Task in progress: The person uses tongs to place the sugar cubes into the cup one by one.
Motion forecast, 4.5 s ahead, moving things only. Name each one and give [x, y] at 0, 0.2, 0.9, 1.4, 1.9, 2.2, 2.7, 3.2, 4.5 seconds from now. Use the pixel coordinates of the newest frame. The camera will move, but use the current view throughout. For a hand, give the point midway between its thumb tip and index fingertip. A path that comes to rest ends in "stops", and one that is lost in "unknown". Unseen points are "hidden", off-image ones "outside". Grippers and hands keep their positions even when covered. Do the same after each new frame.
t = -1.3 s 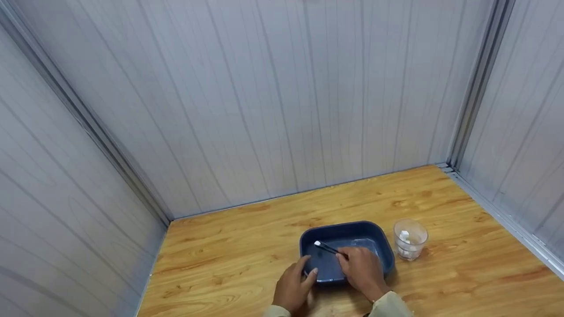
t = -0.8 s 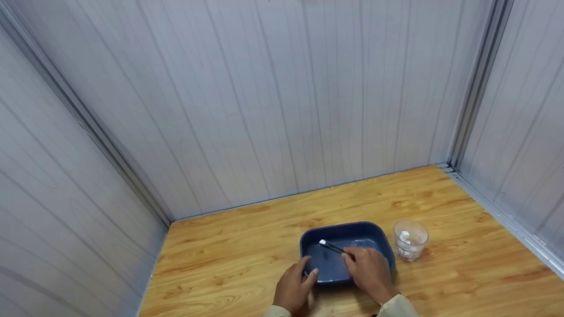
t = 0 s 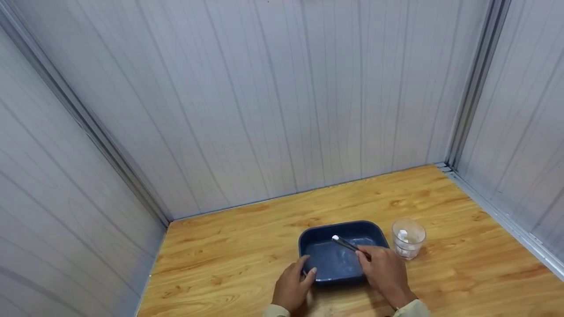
metal tongs: [351, 246] [354, 246] [367, 245] [380, 242] [394, 240] [401, 239] [414, 239] stops
white sugar cube: [335, 237] [338, 237] [351, 235] [363, 231] [377, 227] [384, 225] [398, 226] [403, 228] hidden
right hand: [354, 249] [357, 249] [373, 249] [386, 248] [399, 246] [407, 245] [420, 244] stops

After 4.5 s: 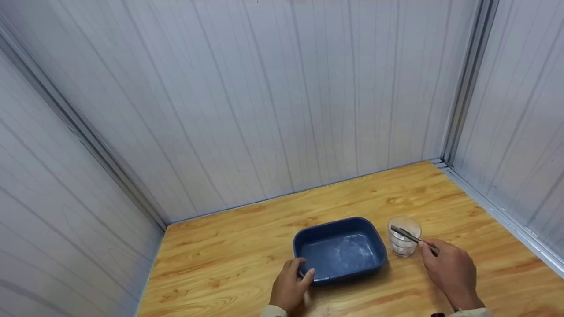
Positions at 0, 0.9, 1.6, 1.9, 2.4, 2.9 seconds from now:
metal tongs: [412, 239] [413, 245] [398, 262] [390, 272] [381, 295] hidden
right hand: [420, 241] [418, 247] [404, 262] [399, 273] [388, 291] unknown

